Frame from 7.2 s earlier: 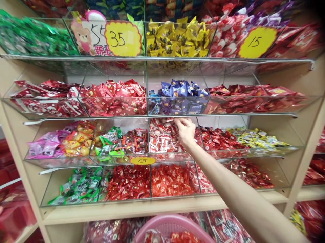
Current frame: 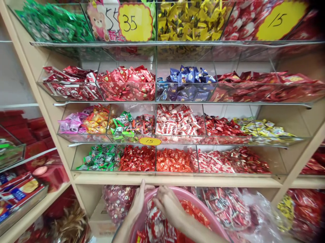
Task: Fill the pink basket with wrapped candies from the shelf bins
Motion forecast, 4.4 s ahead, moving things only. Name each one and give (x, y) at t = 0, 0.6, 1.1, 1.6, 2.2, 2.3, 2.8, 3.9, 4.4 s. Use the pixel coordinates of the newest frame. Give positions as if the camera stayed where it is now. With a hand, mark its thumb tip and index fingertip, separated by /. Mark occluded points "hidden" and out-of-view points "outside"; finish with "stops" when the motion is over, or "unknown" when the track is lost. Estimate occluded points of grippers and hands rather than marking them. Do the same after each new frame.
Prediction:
pink plastic basket: (175, 221) (177, 213) (175, 208) (175, 207) (175, 208) (175, 209) (177, 210) (170, 205) (172, 201)
red and white wrapped candy: hidden hidden hidden hidden (183, 125) (182, 125) (182, 142) (164, 190) hidden
left hand: (144, 180)/(155, 188) (143, 179)/(154, 188) (144, 181)/(154, 188) (144, 181)/(153, 188) (145, 181)/(154, 188) (145, 181)/(154, 188) (145, 180)/(155, 187) (146, 180)/(155, 188) (150, 186)/(151, 185)
right hand: (157, 198)/(157, 204) (151, 200)/(150, 200) (183, 132)/(181, 129) (183, 128)/(180, 125) (186, 124)/(184, 125) (187, 124)/(185, 124) (189, 142)/(187, 141) (168, 190)/(165, 186) (184, 116)/(182, 114)

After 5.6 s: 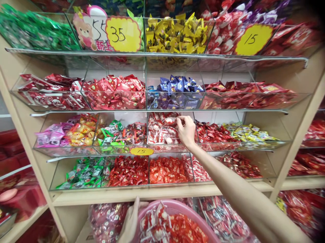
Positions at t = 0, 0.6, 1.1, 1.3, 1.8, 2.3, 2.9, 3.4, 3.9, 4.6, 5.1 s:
pink plastic basket: (170, 227) (173, 242) outside outside (172, 236) (171, 227) (170, 227) (172, 229) (172, 235) outside outside
red and white wrapped candy: (181, 122) (170, 188) (152, 228) (147, 227) (147, 225) hidden hidden hidden hidden hidden hidden
red and white wrapped candy: hidden hidden hidden hidden hidden hidden (152, 121) (155, 120) (160, 124) (168, 218) (164, 223)
right hand: (179, 119)/(177, 121) (180, 182)/(177, 183) (160, 222)/(158, 226) (154, 224)/(150, 227) (151, 225)/(148, 227) (160, 137)/(160, 142) (153, 120)/(155, 124) (157, 118)/(157, 120) (168, 123)/(169, 123) (176, 218)/(177, 223) (172, 228)/(170, 233)

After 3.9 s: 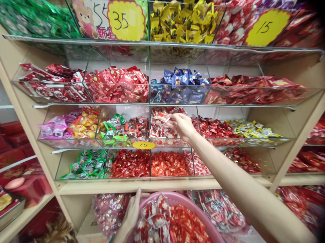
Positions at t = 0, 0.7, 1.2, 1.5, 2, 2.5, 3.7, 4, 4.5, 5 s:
pink plastic basket: (172, 223) (174, 234) (174, 231) (173, 228) (172, 219) (172, 218) (173, 229) (173, 229) (173, 224) (172, 219)
red and white wrapped candy: (162, 117) (169, 208) (165, 212) (165, 212) hidden hidden hidden hidden hidden hidden
red and white wrapped candy: hidden hidden hidden hidden hidden (178, 133) (169, 194) (169, 205) hidden hidden
right hand: (171, 117)/(172, 117) (176, 208)/(177, 212) (172, 217)/(170, 221) (169, 220)/(168, 221) (182, 171)/(180, 169) (181, 133)/(180, 134) (179, 188)/(178, 192) (178, 205)/(176, 209) (170, 220)/(166, 220) (169, 214)/(169, 215)

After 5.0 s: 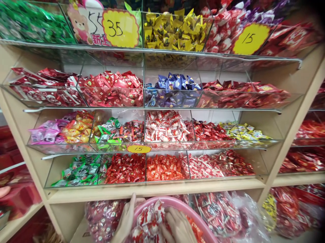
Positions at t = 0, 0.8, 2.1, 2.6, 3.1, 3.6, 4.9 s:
pink plastic basket: (168, 225) (168, 226) (169, 240) (169, 239) (168, 237) (167, 234) (170, 230)
red and white wrapped candy: hidden (160, 135) (151, 205) (140, 220) (144, 221) hidden hidden
right hand: (164, 221)/(165, 221) (157, 135)/(161, 134) (150, 193)/(152, 198) (147, 217)/(144, 221) (149, 224)/(147, 227) (152, 226)/(150, 227) (182, 121)/(181, 123)

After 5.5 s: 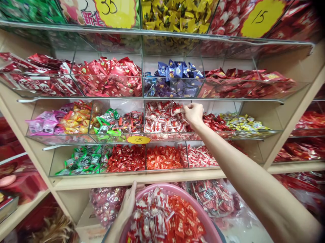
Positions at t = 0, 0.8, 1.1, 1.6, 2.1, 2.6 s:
pink plastic basket: (168, 219) (167, 221) (167, 217) (167, 214) (164, 207) (164, 206)
red and white wrapped candy: (178, 110) (160, 216) (156, 213) hidden hidden hidden
right hand: (185, 106)/(182, 111) (166, 206)/(167, 215) (162, 211)/(160, 217) (160, 210)/(157, 210) (163, 183)/(162, 186) (156, 110)/(155, 109)

